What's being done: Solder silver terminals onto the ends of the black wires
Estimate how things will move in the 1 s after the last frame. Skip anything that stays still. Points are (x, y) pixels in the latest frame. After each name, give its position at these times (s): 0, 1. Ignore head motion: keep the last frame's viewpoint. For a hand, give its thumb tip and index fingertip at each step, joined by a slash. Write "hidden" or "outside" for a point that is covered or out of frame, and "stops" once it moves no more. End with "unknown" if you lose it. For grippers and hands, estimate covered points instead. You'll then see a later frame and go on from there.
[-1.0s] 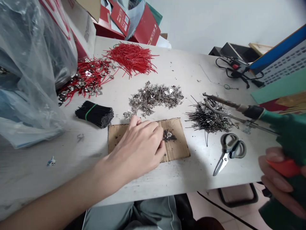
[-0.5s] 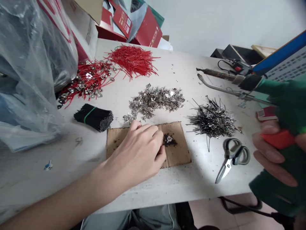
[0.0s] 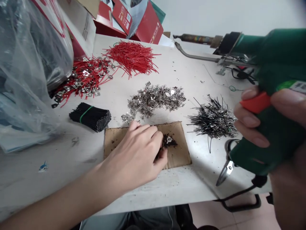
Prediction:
green soldering gun: (280, 70) (277, 88)
left hand: (164, 147)/(157, 152) (174, 142)/(168, 142)
right hand: (269, 95)/(271, 88) (251, 96)/(252, 99)

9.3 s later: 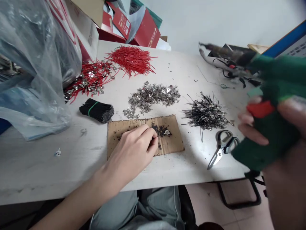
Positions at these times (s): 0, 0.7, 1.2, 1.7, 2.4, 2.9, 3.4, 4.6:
green soldering gun: (280, 89) (214, 75) (213, 77) (211, 78) (211, 78) (211, 79) (211, 79) (223, 72)
left hand: (153, 138)/(154, 142) (153, 138)/(154, 142) (153, 137)/(155, 141) (153, 138)/(155, 141) (152, 139)/(155, 141) (152, 139)/(157, 139) (153, 140)/(158, 140) (155, 134)/(158, 135)
right hand: (272, 105)/(283, 91) (204, 80)/(205, 79) (202, 81)/(203, 81) (201, 80)/(202, 81) (201, 80)/(201, 82) (200, 81)/(200, 81) (200, 80)/(201, 81) (212, 76)/(211, 75)

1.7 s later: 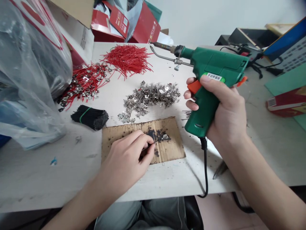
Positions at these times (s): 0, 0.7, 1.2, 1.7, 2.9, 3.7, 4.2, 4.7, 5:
green soldering gun: (213, 73) (213, 74) (212, 75) (213, 75) (229, 65) outside outside outside outside
left hand: (149, 145)/(151, 148) (148, 146)/(152, 148) (148, 146)/(153, 146) (148, 147)/(154, 147) (150, 141)/(155, 141) (216, 103)/(218, 101) unknown
right hand: (200, 78)/(201, 78) (199, 77)/(200, 79) (199, 79)/(199, 79) (199, 78)/(199, 79) (214, 71)/(212, 70) unknown

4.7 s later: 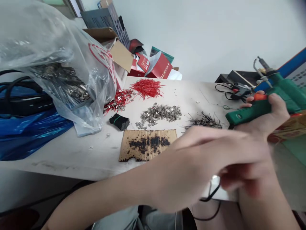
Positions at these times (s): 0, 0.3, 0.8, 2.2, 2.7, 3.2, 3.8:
green soldering gun: (280, 97) (276, 95) (270, 94) hidden hidden (254, 91) (259, 92)
left hand: (232, 154)/(227, 191) (153, 131)/(154, 131) (146, 125)/(147, 128) unknown
right hand: (273, 99)/(270, 96) (270, 98)/(269, 96) (266, 98)/(264, 95) unknown

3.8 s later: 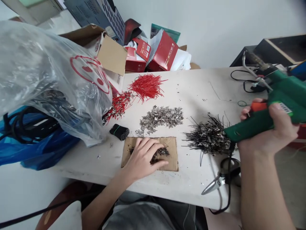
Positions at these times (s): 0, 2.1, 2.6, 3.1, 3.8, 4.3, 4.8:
green soldering gun: (284, 102) hidden hidden (268, 215) (223, 216) (219, 208) (224, 215)
short black wire: hidden hidden hidden (152, 160) (159, 155) stops
left hand: (168, 161)/(164, 149) (125, 134)/(124, 134) (132, 141)/(134, 143) (149, 162)/(152, 163) (158, 156)/(159, 158) stops

